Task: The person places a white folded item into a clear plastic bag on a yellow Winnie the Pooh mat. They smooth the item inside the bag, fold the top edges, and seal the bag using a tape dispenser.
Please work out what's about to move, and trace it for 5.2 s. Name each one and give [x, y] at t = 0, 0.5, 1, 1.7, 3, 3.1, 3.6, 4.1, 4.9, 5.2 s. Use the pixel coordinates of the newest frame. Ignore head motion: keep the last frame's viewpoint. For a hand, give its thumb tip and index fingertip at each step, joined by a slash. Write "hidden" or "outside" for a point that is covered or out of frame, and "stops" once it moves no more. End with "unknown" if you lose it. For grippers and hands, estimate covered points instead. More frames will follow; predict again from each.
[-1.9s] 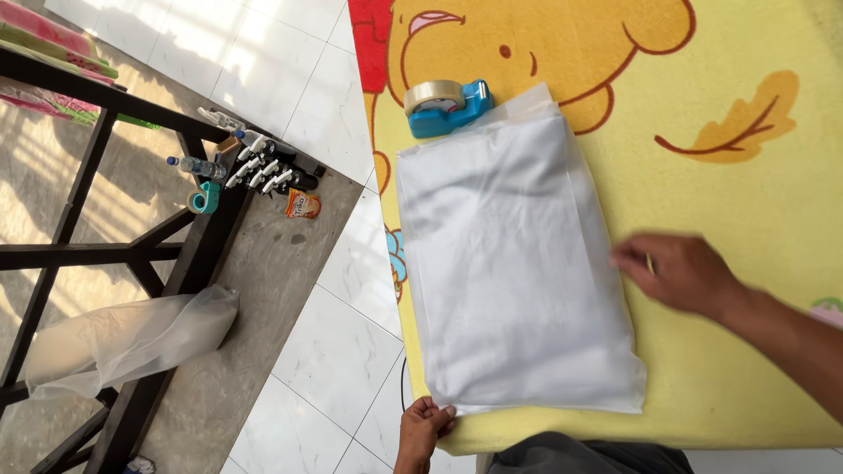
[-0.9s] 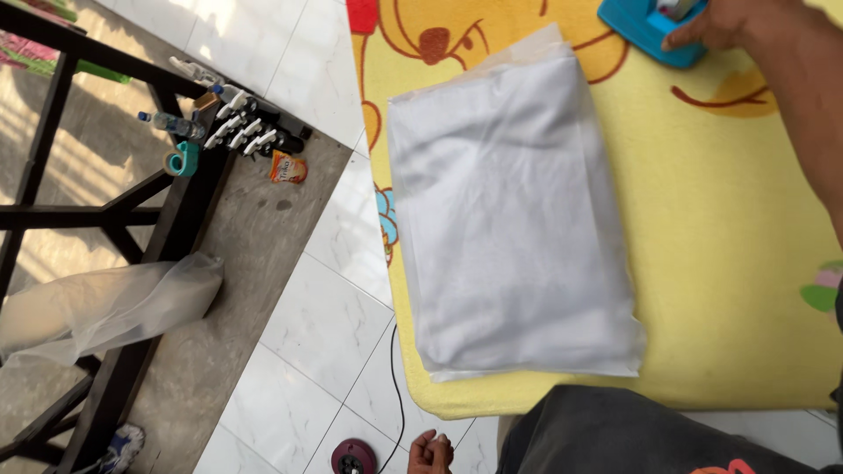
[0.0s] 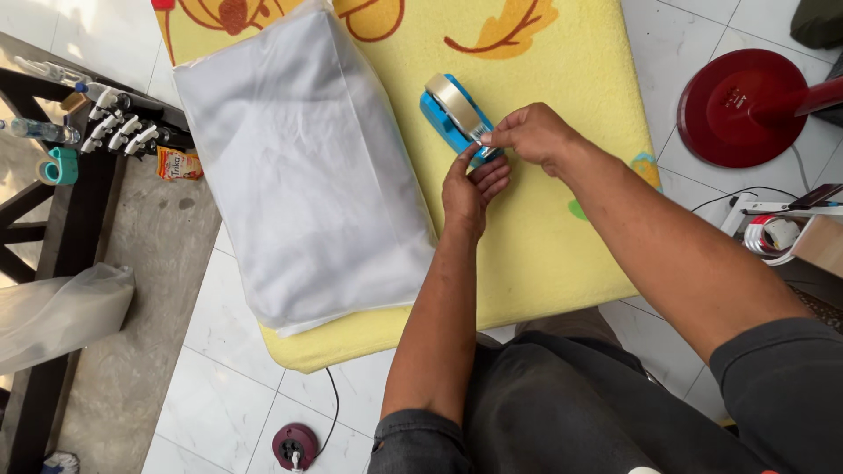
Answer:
left hand: [463, 152]/[480, 140] [496, 149]/[481, 139] [512, 196]/[489, 185] [433, 302]/[427, 297] [439, 282]/[429, 290] [437, 280]/[427, 295] [436, 278]/[431, 297] [428, 274]/[413, 285] [436, 277]/[427, 293] [450, 273]/[458, 302]
right hand: [485, 137]/[494, 140] [533, 203]/[539, 210] [561, 235]/[564, 220] [482, 296]/[494, 288] [467, 251]/[472, 246] [459, 246]/[464, 240] [431, 237]/[432, 226] [429, 226]/[438, 208] [450, 263]/[447, 255] [503, 186]/[509, 180]

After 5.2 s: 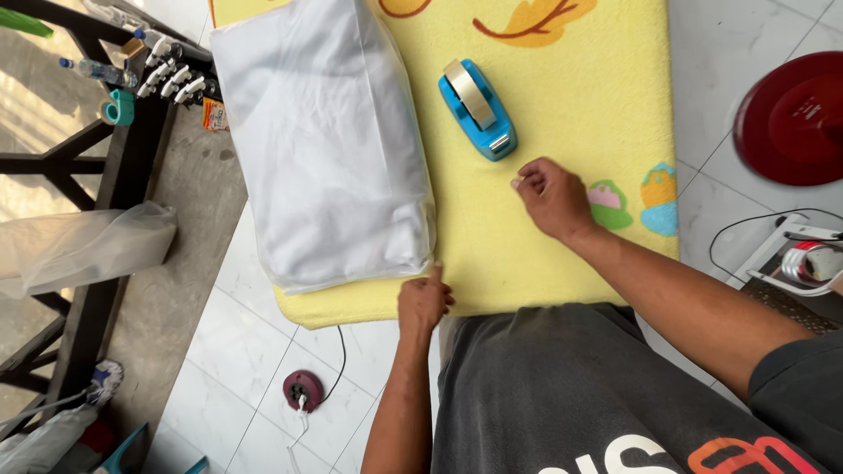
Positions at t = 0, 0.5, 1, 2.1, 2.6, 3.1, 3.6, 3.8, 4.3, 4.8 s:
white folded cloth in clear plastic bag: [327, 147] [327, 147] [327, 147] [327, 147] [327, 147] [336, 164] [313, 172] [296, 186] [303, 174] [320, 157]
left hand: [446, 264]/[451, 293] [488, 164]/[487, 142] [471, 131]/[495, 127] [398, 284]/[398, 277] [286, 298]/[285, 293] [290, 284]/[288, 281] [292, 277]/[289, 271] [290, 276]/[289, 269] [290, 261]/[290, 256] [294, 244]/[266, 215]
right hand: [507, 187]/[516, 181] [485, 139]/[489, 140] [538, 207]/[543, 213] [459, 309]/[465, 296] [316, 305]/[326, 301] [324, 288]/[335, 288] [295, 300]/[309, 295] [274, 309]/[271, 285] [281, 295]/[289, 288] [274, 294]/[284, 291]

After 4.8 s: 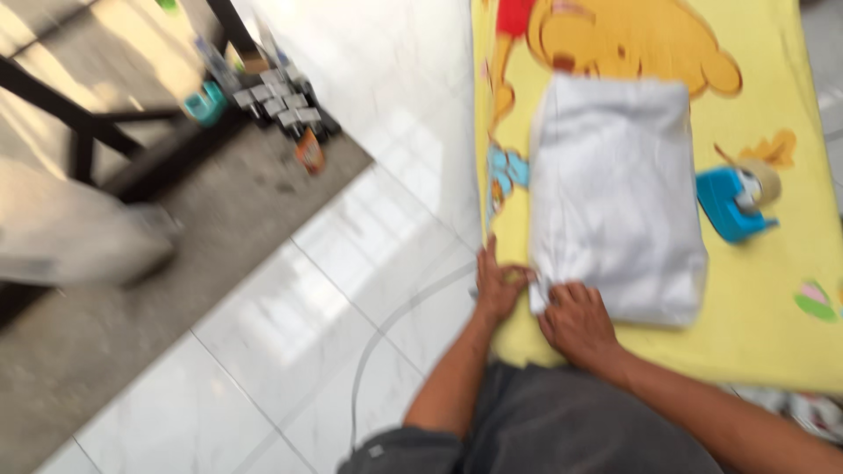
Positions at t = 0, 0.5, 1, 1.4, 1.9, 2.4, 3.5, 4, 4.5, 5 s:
white folded cloth in clear plastic bag: [616, 198] [618, 208] [610, 202] [604, 200] [607, 193] [632, 262] [642, 286] [646, 275] [629, 234] [623, 246]
left hand: [530, 274]/[492, 241] [522, 270]/[497, 257] [558, 327]/[542, 296] [535, 289]/[504, 267] [554, 227]/[525, 224] [553, 267]/[534, 266] [600, 238]/[604, 235] [557, 212]/[579, 216] [585, 214]/[549, 180] [552, 306]/[517, 287]
right hand: [536, 316]/[546, 316] [534, 306]/[544, 263] [629, 243]/[650, 224] [696, 299]/[689, 298] [671, 228]/[656, 223] [707, 237]/[669, 240] [685, 115]/[692, 108] [624, 285]/[627, 234] [678, 229]/[691, 209] [714, 312]/[697, 307]

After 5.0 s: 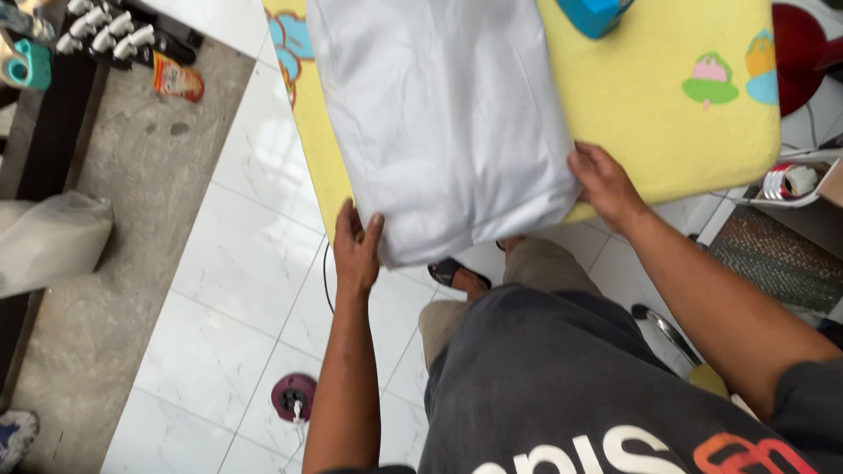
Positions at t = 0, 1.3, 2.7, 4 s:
white folded cloth in clear plastic bag: [441, 105] [458, 138] [438, 106] [438, 106]
blue tape dispenser: [593, 11] [593, 11] [593, 11] outside
left hand: [372, 210]/[345, 196] [419, 93]/[394, 44] [328, 124]/[279, 113] [575, 26]/[590, 16]
right hand: [566, 150]/[568, 143] [452, 95]/[452, 37] [540, 34]/outside [627, 34]/[630, 42]

